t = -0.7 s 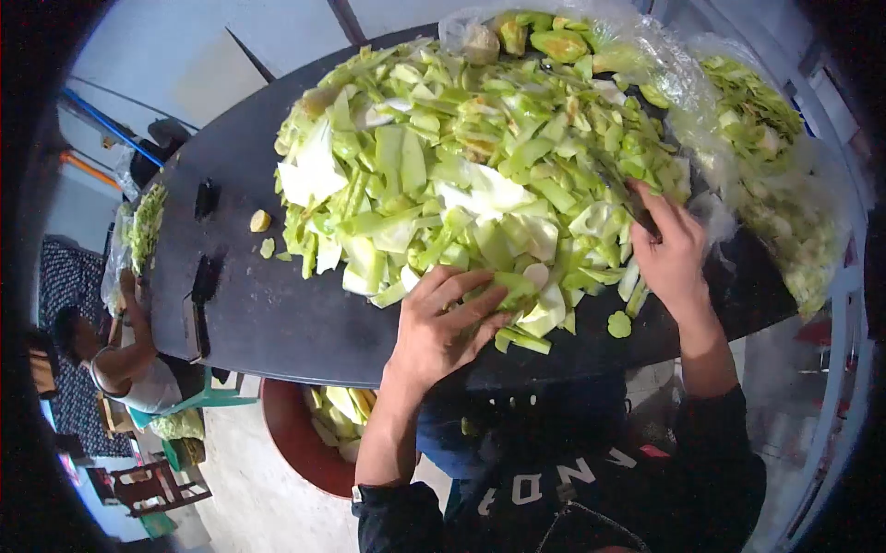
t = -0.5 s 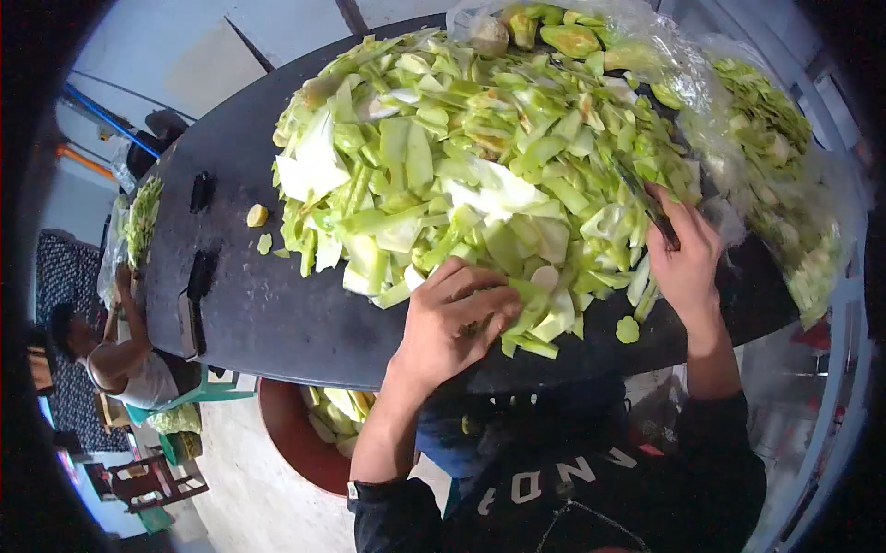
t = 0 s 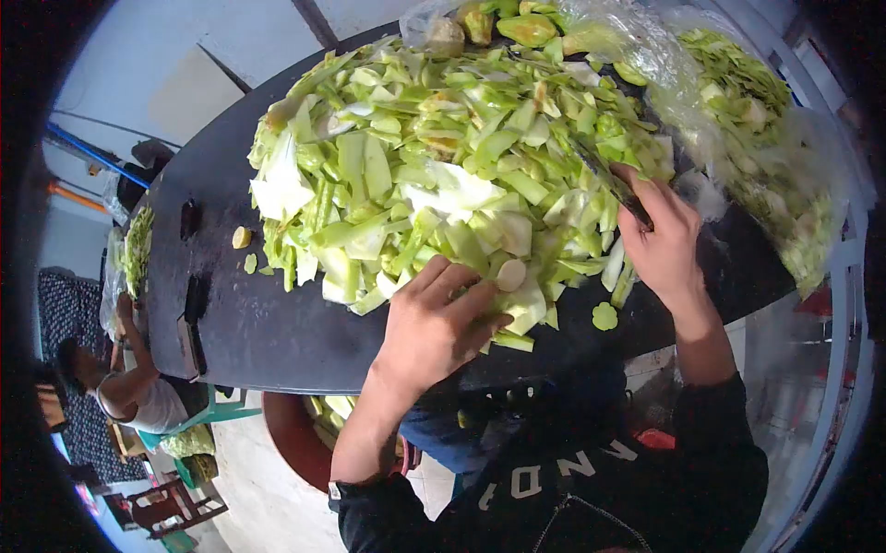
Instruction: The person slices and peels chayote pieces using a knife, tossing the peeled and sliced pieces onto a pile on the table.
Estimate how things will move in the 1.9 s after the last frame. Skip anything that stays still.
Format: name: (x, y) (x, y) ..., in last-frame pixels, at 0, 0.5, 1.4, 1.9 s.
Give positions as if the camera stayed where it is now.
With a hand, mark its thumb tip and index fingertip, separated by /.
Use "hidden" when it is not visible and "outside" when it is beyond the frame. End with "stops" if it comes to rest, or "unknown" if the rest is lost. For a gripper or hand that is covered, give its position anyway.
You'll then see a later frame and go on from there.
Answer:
knife with dark blade: (611, 181) (591, 156) (610, 117) (613, 124)
left hand: (500, 318)/(495, 290) (392, 89)/(382, 67) (492, 167)/(575, 89) (490, 139)/(575, 89)
right hand: (633, 204)/(622, 168) (633, 210)/(628, 165) (599, 141)/(607, 138) (589, 164)/(602, 166)

